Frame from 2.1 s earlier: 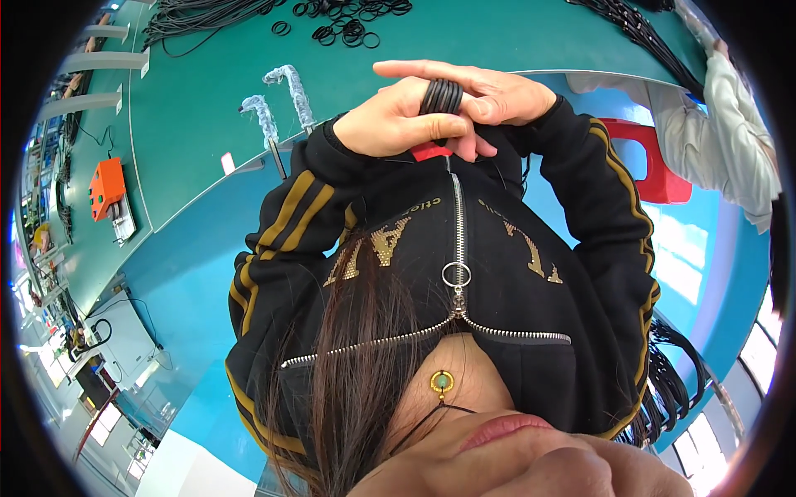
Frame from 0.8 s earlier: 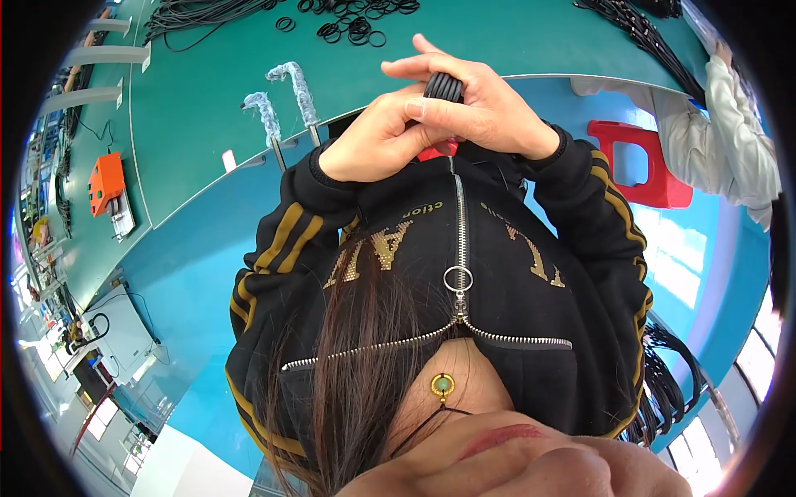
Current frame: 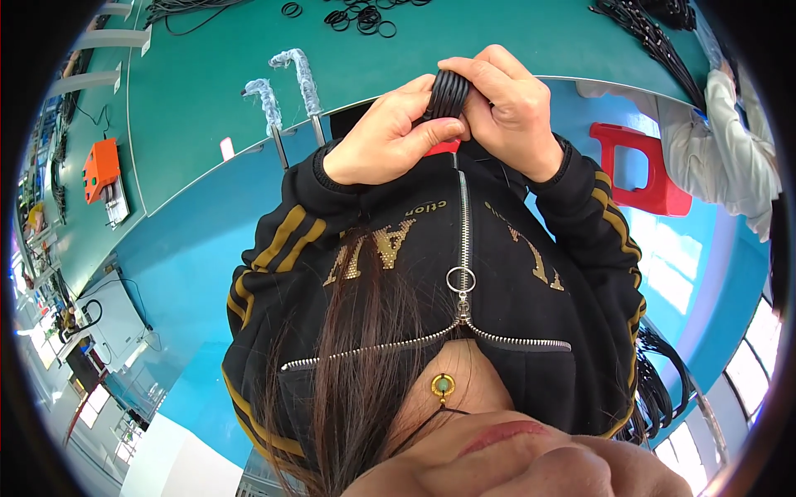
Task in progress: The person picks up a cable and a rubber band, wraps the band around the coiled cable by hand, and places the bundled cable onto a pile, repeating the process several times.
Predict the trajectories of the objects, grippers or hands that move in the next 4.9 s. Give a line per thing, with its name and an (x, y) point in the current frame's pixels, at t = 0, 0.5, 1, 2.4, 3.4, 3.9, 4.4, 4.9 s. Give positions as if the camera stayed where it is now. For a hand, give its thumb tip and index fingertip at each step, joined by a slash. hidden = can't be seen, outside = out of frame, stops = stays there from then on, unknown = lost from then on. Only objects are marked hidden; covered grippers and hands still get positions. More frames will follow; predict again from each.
black cable: (448, 96) (448, 83) (412, 77) (382, 63) (376, 53) (416, 58) (426, 54) (422, 47)
black rubber band: hidden hidden hidden (418, 91) (375, 57) (414, 58) (427, 52) (422, 45)
left hand: (460, 128)/(461, 127) (453, 122)/(459, 123) (418, 106)/(427, 112) (402, 74)/(408, 77) (390, 69)/(408, 81) (398, 64)/(415, 68) (407, 59)/(423, 61) (422, 72)/(411, 52)
right hand: (469, 84)/(447, 63) (428, 99)/(408, 51) (383, 94)/(365, 66) (435, 102)/(420, 92) (450, 43)/(435, 35) (429, 40)/(410, 31) (430, 41)/(421, 29) (433, 34)/(420, 30)

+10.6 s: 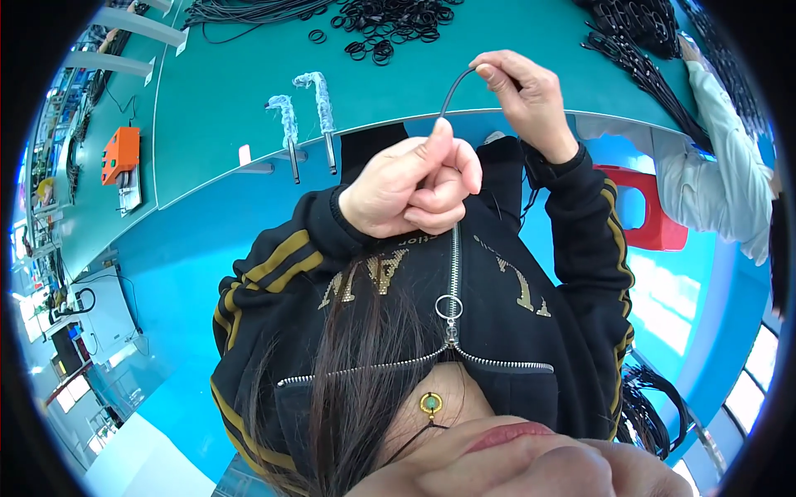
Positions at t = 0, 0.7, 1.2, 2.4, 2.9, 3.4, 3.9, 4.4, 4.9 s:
black cable: (458, 82) (436, 116) (438, 129) (377, 77) (419, 116) (407, 74) (429, 107) (433, 112) (451, 116)
left hand: (437, 116)/(473, 178) (456, 137)/(485, 153) (449, 109)/(486, 122) (357, 32)/(409, 21) (430, 97)/(468, 99) (416, 57)/(443, 48) (443, 104)/(467, 121) (454, 107)/(484, 115) (469, 121)/(479, 144)
right hand: (479, 74)/(475, 67) (460, 105)/(454, 93) (468, 93)/(462, 83) (459, 164)/(450, 153) (457, 84)/(448, 76) (471, 151)/(467, 139) (448, 96)/(425, 84) (476, 54)/(402, 82) (470, 73)/(399, 93)

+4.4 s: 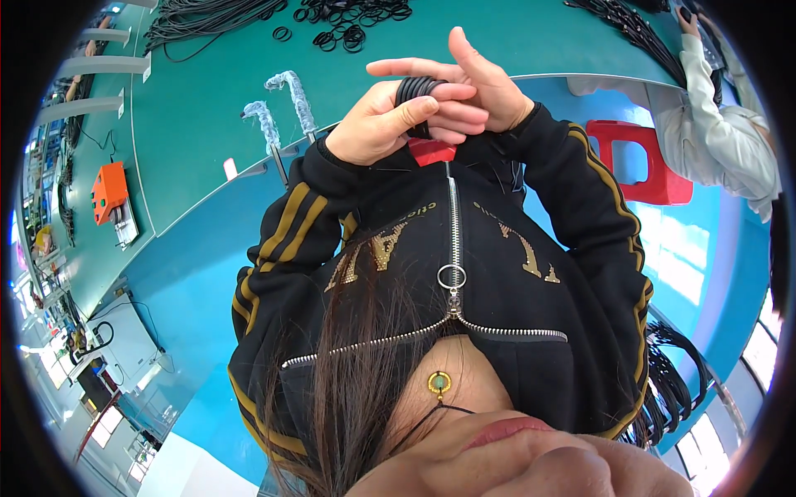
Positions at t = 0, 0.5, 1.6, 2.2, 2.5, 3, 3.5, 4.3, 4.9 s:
black cable: (415, 97) (435, 100) (433, 94) (431, 90) (453, 83) (441, 91) (424, 91) (267, 133) (292, 90)
left hand: (437, 90)/(471, 93) (454, 102)/(469, 125) (453, 114)/(460, 127) (446, 123)/(457, 120) (430, 87)/(431, 74) (460, 136)/(464, 130) (443, 134)/(446, 125) (287, 130)/(303, 133) (314, 87)/(323, 88)
right hand: (453, 28)/(377, 69) (448, 52)/(376, 82) (421, 107)/(398, 64) (407, 101)/(385, 80) (434, 69)/(414, 49) (415, 104)/(390, 61) (396, 109)/(372, 73) (286, 42)/(283, 29) (334, 80)/(336, 82)

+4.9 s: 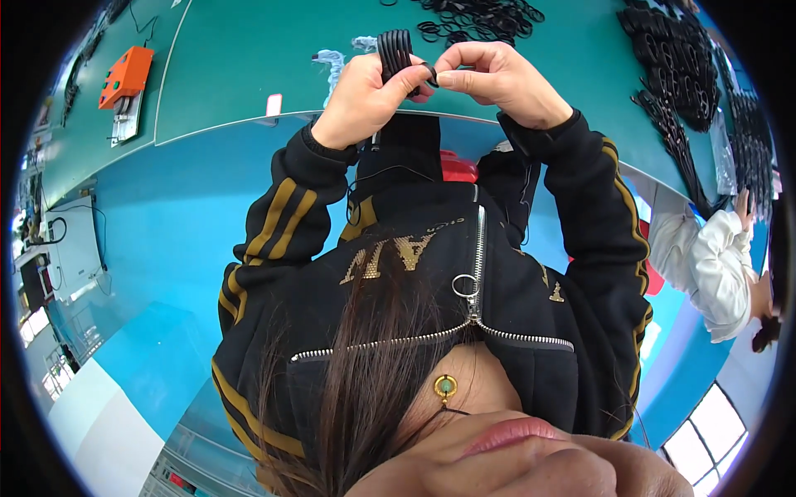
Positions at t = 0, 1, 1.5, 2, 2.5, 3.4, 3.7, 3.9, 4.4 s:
black cable: (397, 60) (494, 123) (486, 108) (491, 106) (498, 110) (498, 98) (494, 100) (493, 89) (503, 95)
black rubber band: (430, 75) (482, 114) (484, 113) (493, 100) (499, 106) (501, 95) (495, 97) (494, 88) hidden
left hand: (421, 69)/(424, 74) (499, 156)/(484, 151) (497, 133)/(497, 139) (488, 119)/(492, 119) (483, 114)/(490, 114) (494, 126)/(493, 97) (492, 125)/(492, 99) (488, 115)/(488, 91) (494, 123)/(497, 100)
right hand: (445, 74)/(439, 76) (505, 130)/(482, 87) (513, 101)/(502, 83) (510, 88)/(496, 82) (512, 98)/(499, 90) (521, 89)/(507, 88) (510, 95)/(499, 86) (514, 87)/(500, 75) (499, 97)/(482, 91)

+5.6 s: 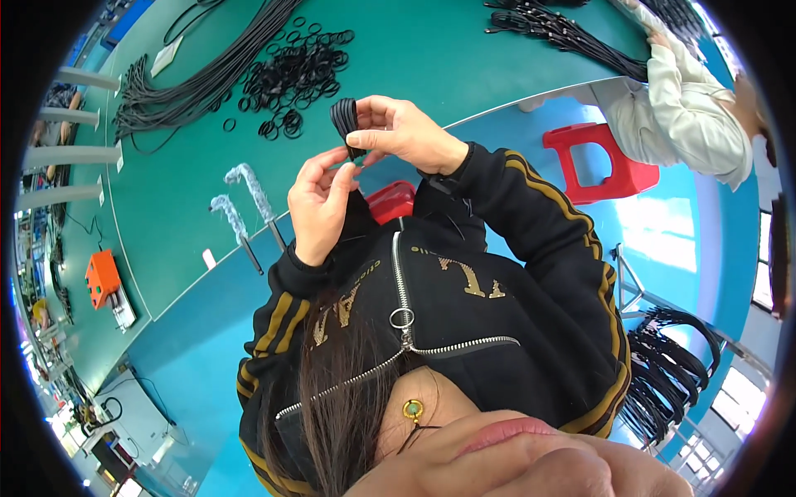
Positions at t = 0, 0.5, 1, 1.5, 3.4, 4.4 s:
black cable: (348, 127) outside outside hidden hidden hidden
black cable: hidden hidden hidden hidden (691, 111) (316, 212)
left hand: (348, 167)/(344, 150) (326, 185)/(331, 173) (329, 188)/(335, 177) (277, 240)/(275, 224) (135, 184)/(126, 171) (324, 246)/(361, 291)
right hand: (355, 129)/(346, 109) outside outside (263, 28)/(258, 21) unknown

